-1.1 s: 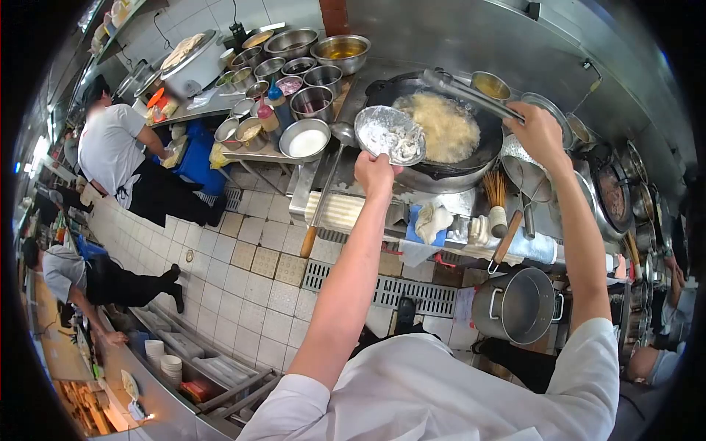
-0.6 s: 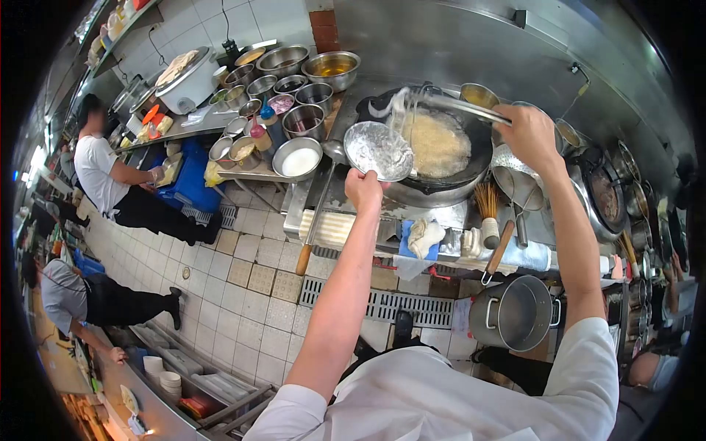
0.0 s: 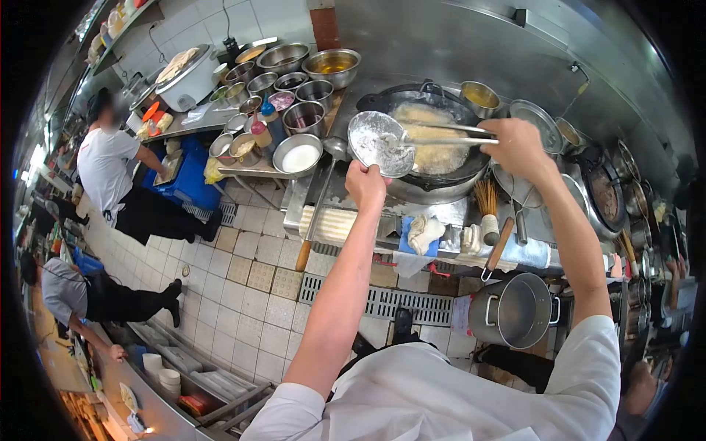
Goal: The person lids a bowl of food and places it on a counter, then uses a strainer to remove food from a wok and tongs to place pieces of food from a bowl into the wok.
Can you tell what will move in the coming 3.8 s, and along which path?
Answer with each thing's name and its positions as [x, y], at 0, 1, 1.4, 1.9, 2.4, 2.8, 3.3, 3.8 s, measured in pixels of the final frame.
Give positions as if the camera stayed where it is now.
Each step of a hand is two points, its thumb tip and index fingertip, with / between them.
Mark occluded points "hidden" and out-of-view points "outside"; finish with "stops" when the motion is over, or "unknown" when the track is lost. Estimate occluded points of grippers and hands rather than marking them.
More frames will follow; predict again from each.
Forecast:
steel bowl with white starch: [381, 144] [379, 150] [379, 152] [387, 150] [393, 148] [403, 143] [409, 136] [405, 137]
metal tongs: [450, 135] [458, 110] [438, 140] [426, 158] [471, 118] [471, 129] [458, 139] [478, 113]
starch-coated food piece: [392, 143] [419, 98] hidden hidden hidden hidden hidden hidden
left hand: [374, 164]/[374, 168] [371, 166]/[372, 172] [371, 170]/[370, 174] [380, 172]/[376, 174] [386, 168]/[382, 172] [397, 163]/[393, 167] [401, 158]/[398, 160] [400, 157]/[397, 160]
right hand: [490, 140]/[487, 126] [489, 127]/[486, 120] [473, 153]/[471, 141] [468, 166]/[467, 153] [495, 134]/[496, 122] [501, 143]/[498, 132] [493, 149]/[489, 141] [504, 123]/[501, 121]

